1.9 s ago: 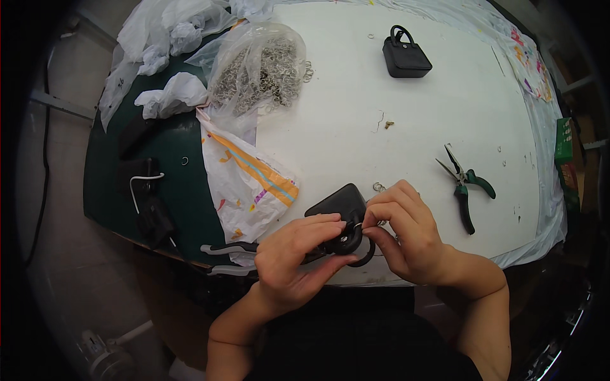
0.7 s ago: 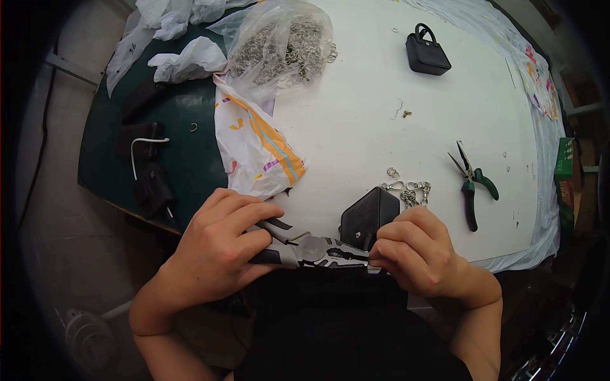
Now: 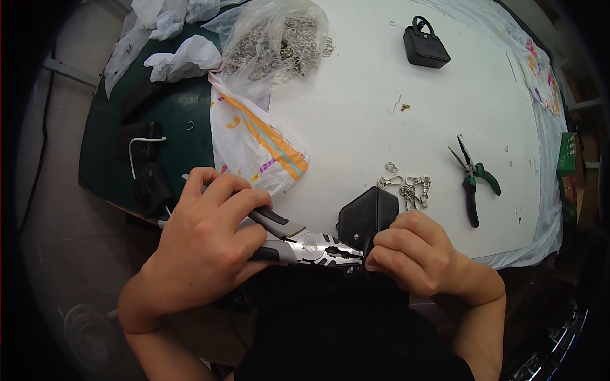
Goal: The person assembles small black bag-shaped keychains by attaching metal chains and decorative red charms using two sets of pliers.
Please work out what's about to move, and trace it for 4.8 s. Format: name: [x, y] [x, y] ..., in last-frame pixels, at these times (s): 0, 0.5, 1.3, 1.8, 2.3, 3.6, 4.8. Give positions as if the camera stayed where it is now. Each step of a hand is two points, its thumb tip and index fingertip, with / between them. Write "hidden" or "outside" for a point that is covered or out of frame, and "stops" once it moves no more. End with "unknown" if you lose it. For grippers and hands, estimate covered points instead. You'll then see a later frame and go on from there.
black mini handbag keychain: [368, 221] [361, 214] [349, 218] [340, 201] [346, 212] [324, 224] [311, 196]
grey-handled combination pliers: [290, 244] [284, 236] [266, 240] [264, 226] [270, 234] [287, 243] [287, 243]
green-handled needle-nose pliers: [472, 174] [472, 174] [429, 252] [427, 245] [427, 245] [469, 165] [469, 165]
red charm with chain: hidden [395, 231] [388, 236] [379, 219] [385, 228] [342, 247] [310, 155]
left hand: [256, 261]/[243, 242] [242, 248]/[239, 224] [237, 244]/[237, 212] [238, 235]/[237, 194] [255, 243]/[244, 203] [316, 239]/[323, 193] [288, 211]/[285, 167]
right hand: [367, 261]/[375, 249] [470, 190]/[494, 154] [424, 275]/[445, 213] [414, 275]/[437, 218] [417, 278]/[436, 215] [393, 172]/[392, 163] [393, 174]/[395, 169]

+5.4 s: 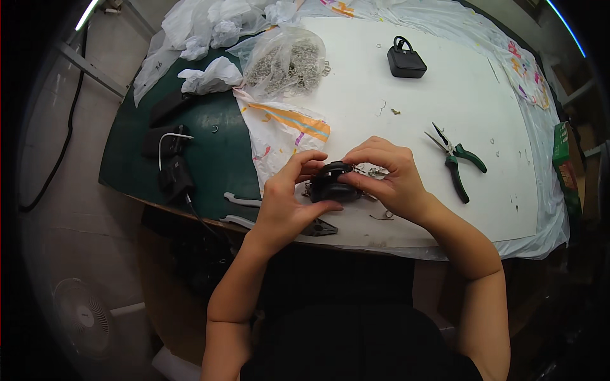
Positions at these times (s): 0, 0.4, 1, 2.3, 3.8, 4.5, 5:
black mini handbag keychain: [334, 184] [335, 190] [192, 262] hidden hidden hidden hidden
black mini handbag keychain: [406, 62] [406, 62] [406, 62] [406, 62] [406, 67] [407, 138] [387, 147]
metal clasp with short chain: [369, 195] [369, 195] [369, 195] [363, 155] [440, 139] hidden hidden
red charm with chain: [308, 190] [303, 194] [208, 245] hidden hidden hidden hidden
left hand: [339, 202]/[329, 168] [317, 205]/[304, 166] [191, 278]/[172, 256] [359, 160]/[362, 153] [422, 79]/[388, 40] [401, 176]/[430, 99] [393, 181]/[411, 138]
right hand: [346, 180]/[344, 164] [367, 181]/[356, 156] [370, 169]/[365, 161] [390, 178]/[387, 176] [435, 148]/[444, 144] [427, 169]/[435, 164] [413, 168]/[420, 158]

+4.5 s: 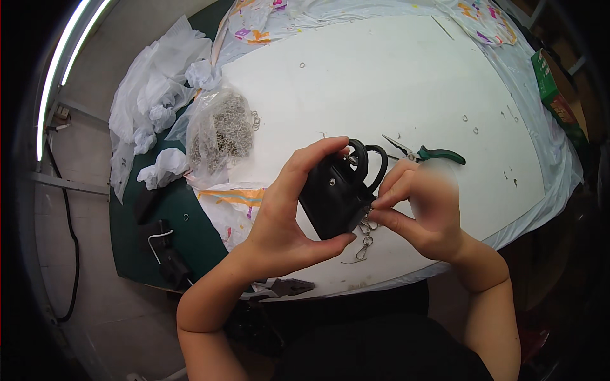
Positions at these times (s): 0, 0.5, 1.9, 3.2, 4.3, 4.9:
black mini handbag keychain: [338, 190] [323, 203] [305, 254] [302, 266] [278, 275] [330, 266]
grey-handled combination pliers: [274, 288] [274, 288] [248, 303] [255, 278] [245, 283] [282, 290]
green-handled needle-nose pliers: [419, 158] [419, 158] [419, 158] [417, 181] [354, 271] [388, 256]
metal clasp with short chain: hidden hidden hidden [323, 252] [319, 255] [368, 247]
left hand: [346, 232]/[344, 142] [346, 229]/[328, 207] [255, 317]/[235, 303] [252, 293]/[236, 264] [231, 290]/[222, 266] [291, 302]/[273, 275]
right hand: [372, 216]/[378, 209] [360, 215]/[363, 202] [332, 257]/[330, 252] [428, 206]/[433, 170] [387, 289]/[379, 246] [424, 267]/[415, 233]

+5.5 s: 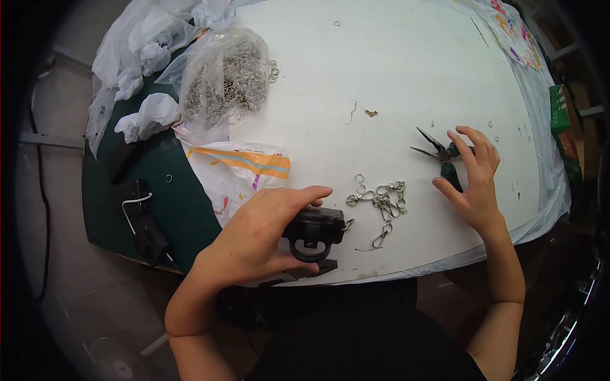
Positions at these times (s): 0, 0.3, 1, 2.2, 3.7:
small charm with chain: hidden [247, 217] [240, 219] [251, 226] [355, 249]
white plastic bag with orange stripe: [236, 173] [194, 162] [207, 186] stops
left hand: [313, 256]/[323, 195] [255, 234]/[231, 190] [234, 219]/[234, 218] [232, 236]/[239, 213] [294, 217]/[291, 203]
right hand: [442, 175]/[451, 140] [365, 182]/[355, 179] [355, 183]/[351, 177] [267, 213]/[266, 203] [328, 267]/[324, 258]

